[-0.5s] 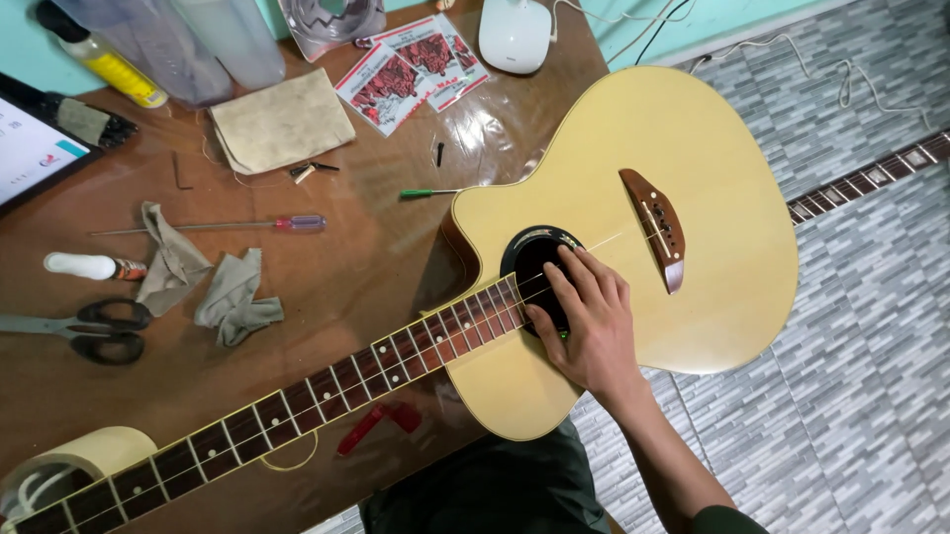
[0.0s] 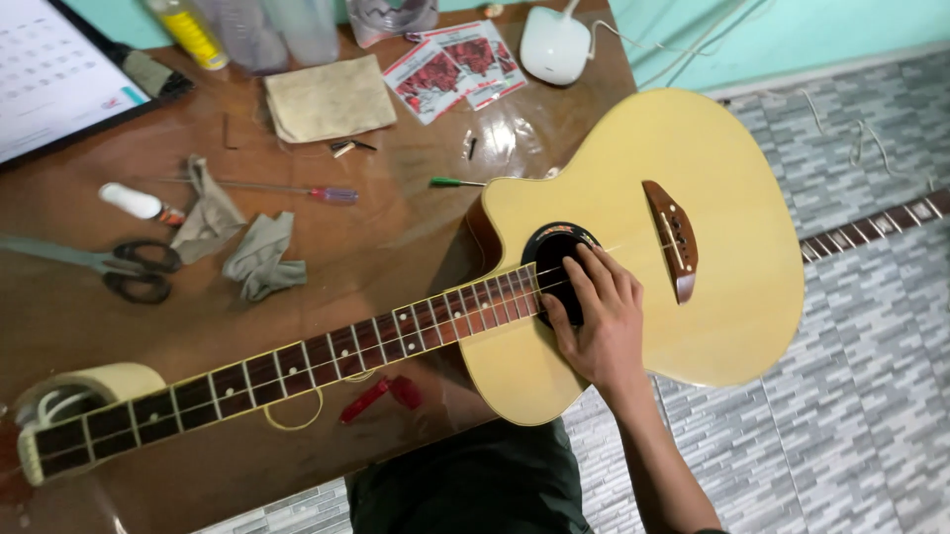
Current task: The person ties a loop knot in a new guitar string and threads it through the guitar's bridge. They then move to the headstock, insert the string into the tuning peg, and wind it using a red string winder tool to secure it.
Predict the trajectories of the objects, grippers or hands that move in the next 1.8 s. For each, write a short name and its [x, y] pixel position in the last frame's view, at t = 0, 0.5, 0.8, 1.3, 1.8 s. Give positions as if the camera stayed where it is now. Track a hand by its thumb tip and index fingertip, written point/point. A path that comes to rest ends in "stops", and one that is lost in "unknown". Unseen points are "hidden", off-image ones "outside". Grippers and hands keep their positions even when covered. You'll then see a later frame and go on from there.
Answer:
red and white string packet: [473, 59] [473, 59] [469, 57] [508, 14] [478, 154]
right hand: [545, 296]/[565, 261] [540, 146]/[541, 137] [465, 79]/[499, 73] [521, 56]/[518, 57] [511, 144]/[530, 125]

